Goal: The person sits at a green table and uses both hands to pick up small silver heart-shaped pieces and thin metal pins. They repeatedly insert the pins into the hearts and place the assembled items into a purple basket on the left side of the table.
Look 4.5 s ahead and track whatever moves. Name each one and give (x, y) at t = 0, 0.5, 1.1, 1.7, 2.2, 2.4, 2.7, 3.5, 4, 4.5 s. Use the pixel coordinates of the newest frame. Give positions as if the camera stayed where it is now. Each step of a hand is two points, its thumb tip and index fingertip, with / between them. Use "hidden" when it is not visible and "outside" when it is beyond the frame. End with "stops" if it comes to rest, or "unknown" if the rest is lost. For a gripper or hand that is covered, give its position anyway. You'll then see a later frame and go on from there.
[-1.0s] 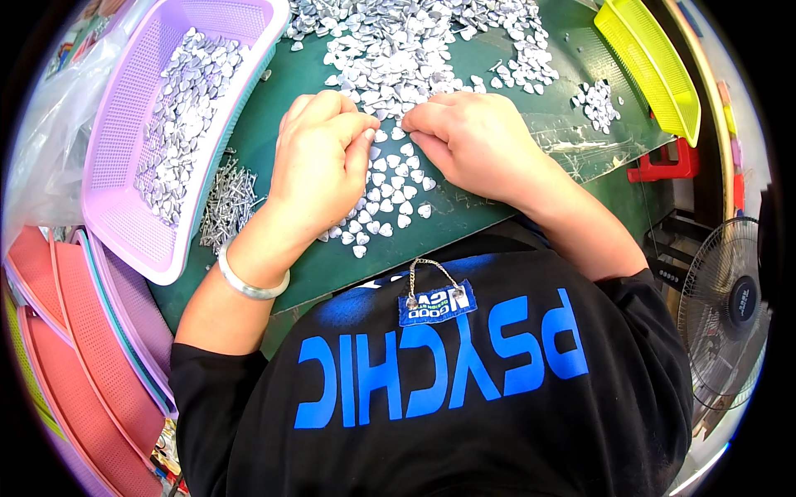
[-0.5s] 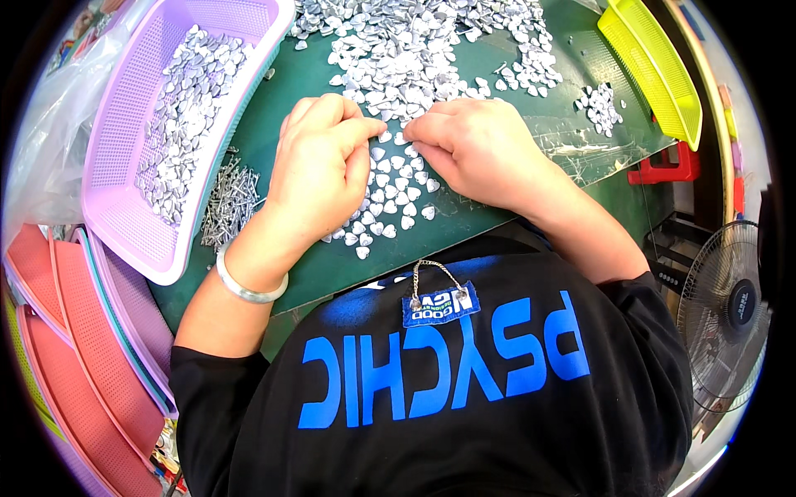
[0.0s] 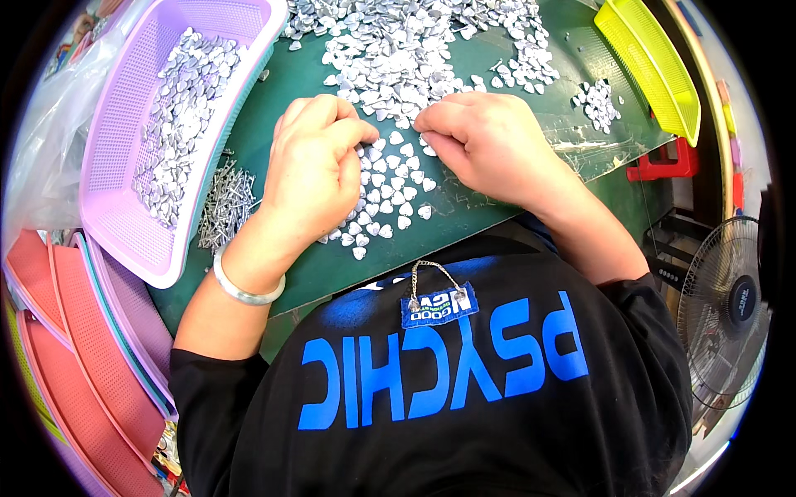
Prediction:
small silver heart piece: hidden (433, 149) (428, 151) (448, 151) (452, 160) (446, 186) stops
small silver heart piece: (397, 138) (408, 153) (415, 166) hidden hidden hidden hidden hidden hidden hidden
left hand: (337, 147)/(369, 132) (354, 158)/(394, 143) (371, 162)/(405, 148) (423, 161)/(422, 149) (414, 153)/(413, 148) (407, 146)/(409, 141) (391, 151)/(406, 145) (406, 160)/(414, 154) (411, 148)/(419, 133) (421, 142)/(418, 137)
right hand: (433, 134)/(430, 131) (449, 144)/(444, 137) (449, 160)/(443, 153) (458, 158)/(459, 148) (456, 158)/(460, 156) (463, 154)/(458, 145) (473, 160)/(460, 147) (460, 148)/(453, 137) (448, 149)/(459, 147) (456, 143)/(457, 141)

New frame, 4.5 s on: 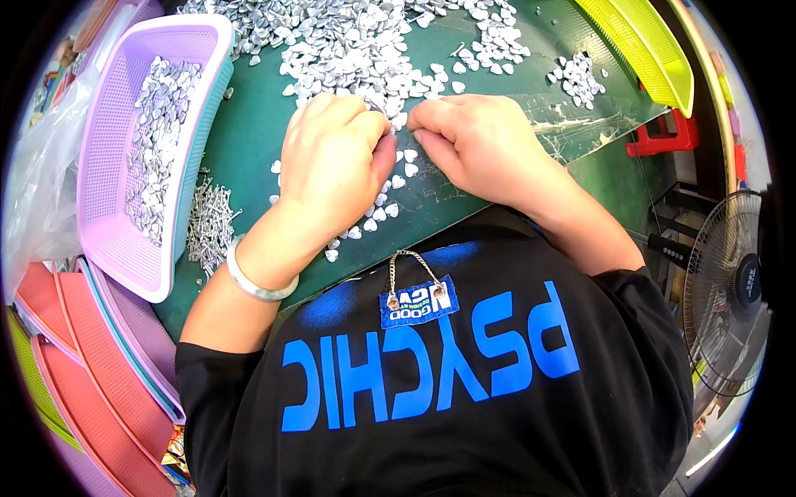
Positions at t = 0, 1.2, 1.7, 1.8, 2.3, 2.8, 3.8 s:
small silver heart piece: hidden (402, 118) (404, 125) (404, 123) (405, 136) (407, 124) (407, 124)
left hand: (385, 139)/(380, 134) (359, 167)/(388, 157) (346, 159)/(374, 149) (347, 160)/(373, 150) (344, 152)/(368, 142) (365, 140)/(377, 127) (319, 90)/(323, 89)
right hand: (420, 136)/(422, 133) (427, 145)/(413, 138) (415, 136)/(418, 131) (407, 155)/(411, 152) (411, 135)/(400, 131) (420, 124)/(413, 115) (439, 110)/(433, 104)

